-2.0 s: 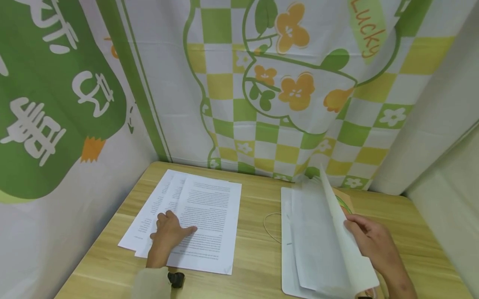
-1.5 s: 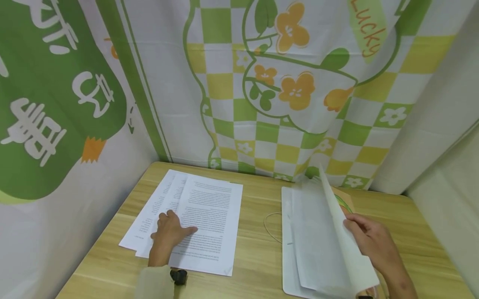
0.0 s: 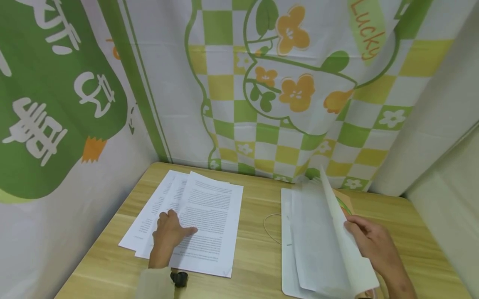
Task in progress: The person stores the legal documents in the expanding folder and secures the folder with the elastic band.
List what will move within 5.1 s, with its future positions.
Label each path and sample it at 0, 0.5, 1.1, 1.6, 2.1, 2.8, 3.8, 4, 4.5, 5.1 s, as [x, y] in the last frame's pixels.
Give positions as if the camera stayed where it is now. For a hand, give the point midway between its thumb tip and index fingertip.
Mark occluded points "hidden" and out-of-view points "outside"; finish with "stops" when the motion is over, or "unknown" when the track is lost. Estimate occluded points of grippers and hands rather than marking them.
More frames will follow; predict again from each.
stapled printed document: [206, 223] [206, 223] [207, 223] [207, 224] [206, 224] [211, 228] [221, 222] [223, 223] [230, 224] [244, 231]
left hand: [189, 223] [190, 223] [191, 222] [190, 218] [185, 216] [188, 217] [197, 218] [198, 218] [207, 218] [219, 218]

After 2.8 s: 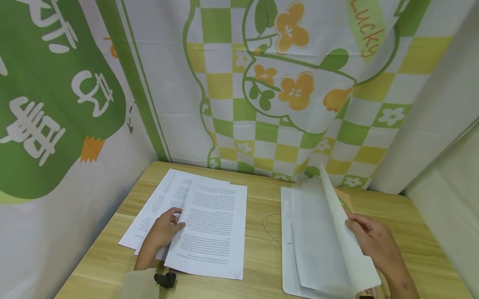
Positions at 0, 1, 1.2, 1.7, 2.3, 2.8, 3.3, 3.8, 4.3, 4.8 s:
stapled printed document: [210, 227] [221, 221] [223, 222] [230, 223] [243, 230] [246, 229] [251, 232] [255, 232] [259, 228] [261, 222]
left hand: [188, 217] [196, 217] [198, 217] [206, 217] [218, 217] [220, 217] [227, 218] [231, 215] [235, 211] [239, 205]

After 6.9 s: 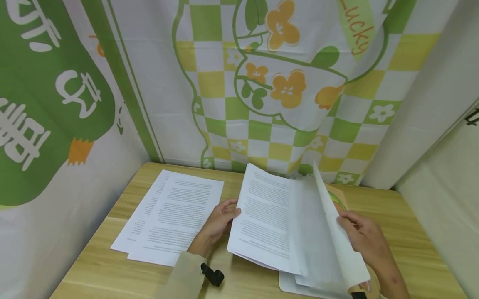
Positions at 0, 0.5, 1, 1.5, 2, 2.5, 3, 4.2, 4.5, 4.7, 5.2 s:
stapled printed document: [274, 218] [279, 223] [286, 225] [290, 228] [295, 229] [303, 229] [309, 230] [317, 232] stops
left hand: [244, 205] [251, 210] [258, 214] [262, 218] [265, 219] [273, 220] [281, 223] [293, 232] [293, 235] stops

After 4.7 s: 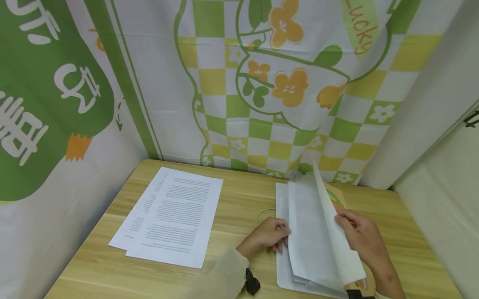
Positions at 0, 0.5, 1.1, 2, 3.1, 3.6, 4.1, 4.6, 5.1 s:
left hand: [292, 234] [291, 235] [293, 235] [276, 229] [211, 216] [183, 213] [166, 215] [160, 220] [161, 227]

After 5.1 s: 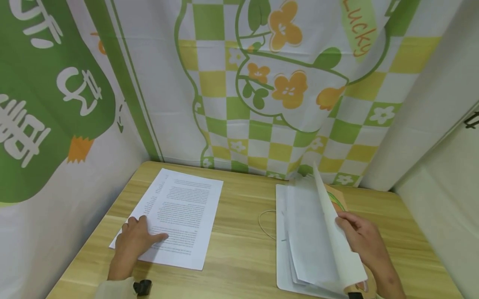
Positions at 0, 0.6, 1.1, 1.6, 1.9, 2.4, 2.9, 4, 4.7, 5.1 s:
printed paper sheet: [177, 216] [179, 216] [178, 216] [178, 216] [178, 216] [176, 216] [177, 216] [185, 212] [203, 211] [217, 212]
left hand: [161, 228] [161, 225] [160, 223] [157, 220] [151, 220] [149, 218] [151, 215] [158, 213] [175, 212] [188, 211]

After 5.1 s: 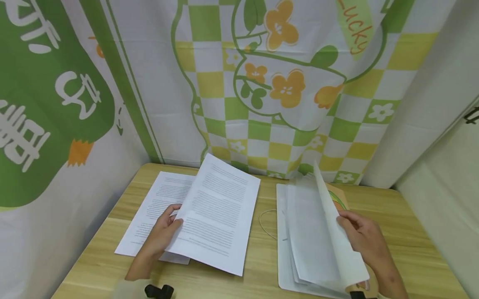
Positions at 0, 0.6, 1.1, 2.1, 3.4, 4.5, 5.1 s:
printed paper sheet: [217, 213] [228, 211] [239, 212] [246, 214] [248, 216] [263, 212] [268, 208]
left hand: [189, 212] [201, 210] [210, 208] [216, 206] [220, 203] [235, 204] [240, 203]

